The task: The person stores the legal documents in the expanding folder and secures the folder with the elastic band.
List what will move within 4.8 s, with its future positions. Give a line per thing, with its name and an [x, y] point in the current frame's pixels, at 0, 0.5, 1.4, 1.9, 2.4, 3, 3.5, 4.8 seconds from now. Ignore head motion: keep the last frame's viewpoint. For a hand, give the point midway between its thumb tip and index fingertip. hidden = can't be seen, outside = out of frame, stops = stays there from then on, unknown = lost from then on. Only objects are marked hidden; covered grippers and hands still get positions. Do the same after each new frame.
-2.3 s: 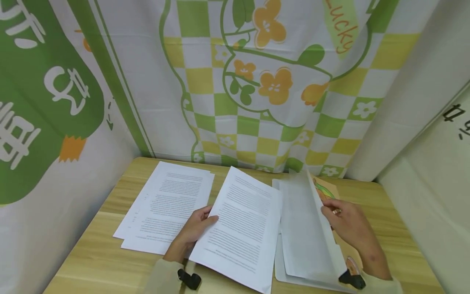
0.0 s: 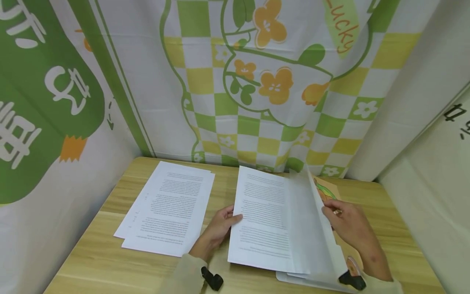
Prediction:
printed white document: [269, 219] [273, 222] [278, 222] [286, 223] [289, 224] [294, 225] [297, 226] [305, 227]
left hand: [247, 210] [251, 217] [259, 215] [268, 215] [267, 216] [270, 218] [273, 215] [286, 218]

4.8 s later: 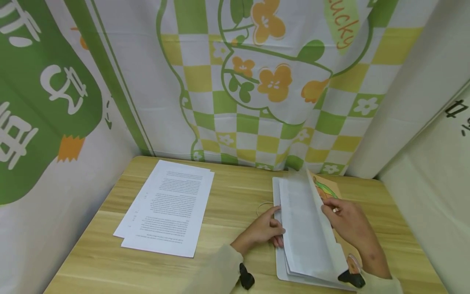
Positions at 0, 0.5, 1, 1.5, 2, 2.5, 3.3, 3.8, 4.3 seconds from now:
left hand: [286, 217] [288, 218] [290, 221] [291, 223] [285, 225] [269, 220] [207, 210] [175, 211] [161, 212]

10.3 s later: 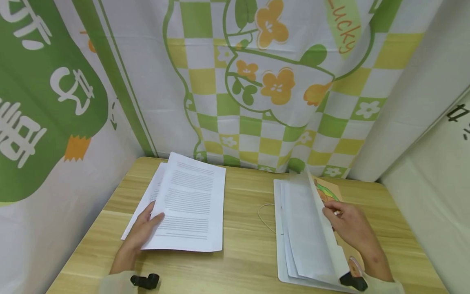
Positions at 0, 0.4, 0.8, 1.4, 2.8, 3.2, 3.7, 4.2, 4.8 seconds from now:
printed white document: [189, 203] [204, 205] [215, 210] [235, 214] [249, 218] [258, 218] [264, 211] [270, 211] [281, 213]
left hand: [168, 204] [182, 206] [192, 209] [212, 210] [227, 209] [237, 208] [241, 203] [247, 205] [259, 208]

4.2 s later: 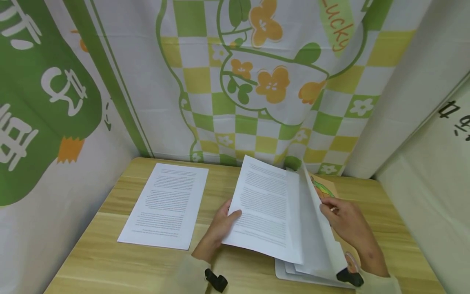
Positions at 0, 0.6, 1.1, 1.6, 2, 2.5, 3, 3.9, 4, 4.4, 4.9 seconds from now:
printed white document: [267, 209] [278, 211] [286, 217] [290, 219] [293, 220] [297, 221] [300, 223] [302, 223] [303, 223] [305, 223] [307, 223]
left hand: [244, 204] [256, 207] [266, 212] [270, 214] [274, 216] [277, 212] [279, 215] [282, 214] [283, 213] [284, 212] [288, 214]

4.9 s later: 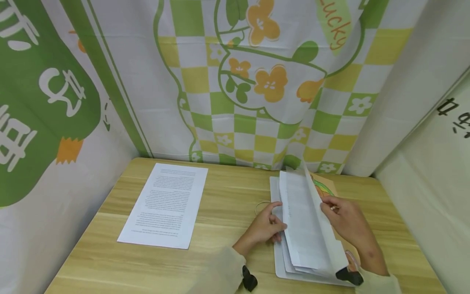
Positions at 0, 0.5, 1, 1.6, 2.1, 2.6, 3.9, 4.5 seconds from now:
left hand: [287, 213] [290, 215] [289, 214] [277, 217] [238, 207] [187, 202] [144, 220] [144, 221]

